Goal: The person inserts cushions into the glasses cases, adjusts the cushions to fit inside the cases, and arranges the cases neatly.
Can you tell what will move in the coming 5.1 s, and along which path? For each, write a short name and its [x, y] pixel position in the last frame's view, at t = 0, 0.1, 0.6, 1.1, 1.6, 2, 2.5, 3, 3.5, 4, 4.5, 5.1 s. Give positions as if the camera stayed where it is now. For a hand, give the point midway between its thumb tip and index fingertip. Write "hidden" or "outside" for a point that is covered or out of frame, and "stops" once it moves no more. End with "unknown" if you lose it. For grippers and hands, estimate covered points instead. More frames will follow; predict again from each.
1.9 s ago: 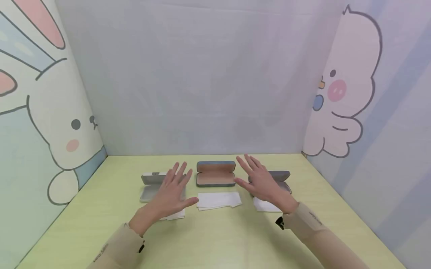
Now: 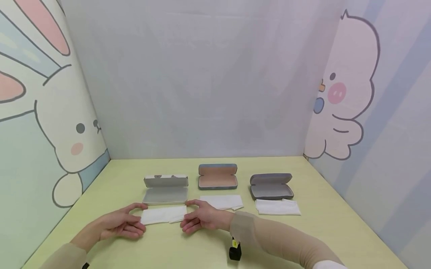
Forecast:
folded white cloth cushion: [164, 215] [164, 215] [163, 212] [164, 212] [165, 193] stops
left hand: [141, 216] [140, 216] [143, 215] [146, 215] [145, 194] [145, 192] [147, 193] [137, 185] [143, 188] [144, 193] stops
right hand: [182, 213] [182, 213] [181, 213] [179, 213] [182, 196] [181, 194] [181, 194] [187, 189] [185, 191] stops

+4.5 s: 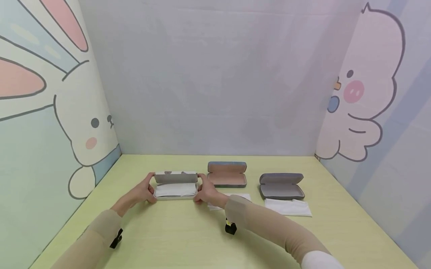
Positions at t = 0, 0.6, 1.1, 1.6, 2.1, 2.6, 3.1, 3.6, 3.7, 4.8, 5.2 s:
folded white cloth cushion: [236, 197] [236, 197] [236, 197] [236, 197] [236, 197] [236, 197] [236, 197] [234, 200] [233, 199] [230, 186] [227, 177]
left hand: [154, 190] [155, 191] [155, 192] [155, 193] [153, 194] [178, 187] [208, 198] [211, 199] [212, 199] [211, 187] [211, 176]
right hand: [194, 190] [194, 190] [193, 191] [193, 192] [192, 193] [217, 181] [247, 195] [250, 200] [249, 200] [246, 187] [241, 177]

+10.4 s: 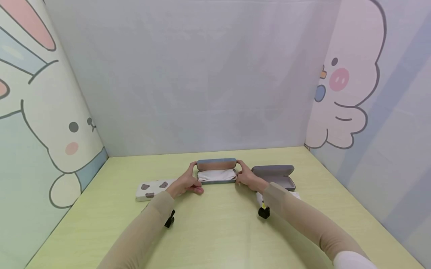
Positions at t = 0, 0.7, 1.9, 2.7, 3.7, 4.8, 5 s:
folded white cloth cushion: [294, 195] [294, 195] [294, 195] [283, 199] [284, 192] [275, 183] [275, 183]
left hand: [198, 174] [199, 178] [258, 198] [263, 202] [264, 193] [258, 183] [255, 182]
right hand: [237, 172] [235, 175] [305, 196] [299, 201] [303, 194] [292, 183] [293, 183]

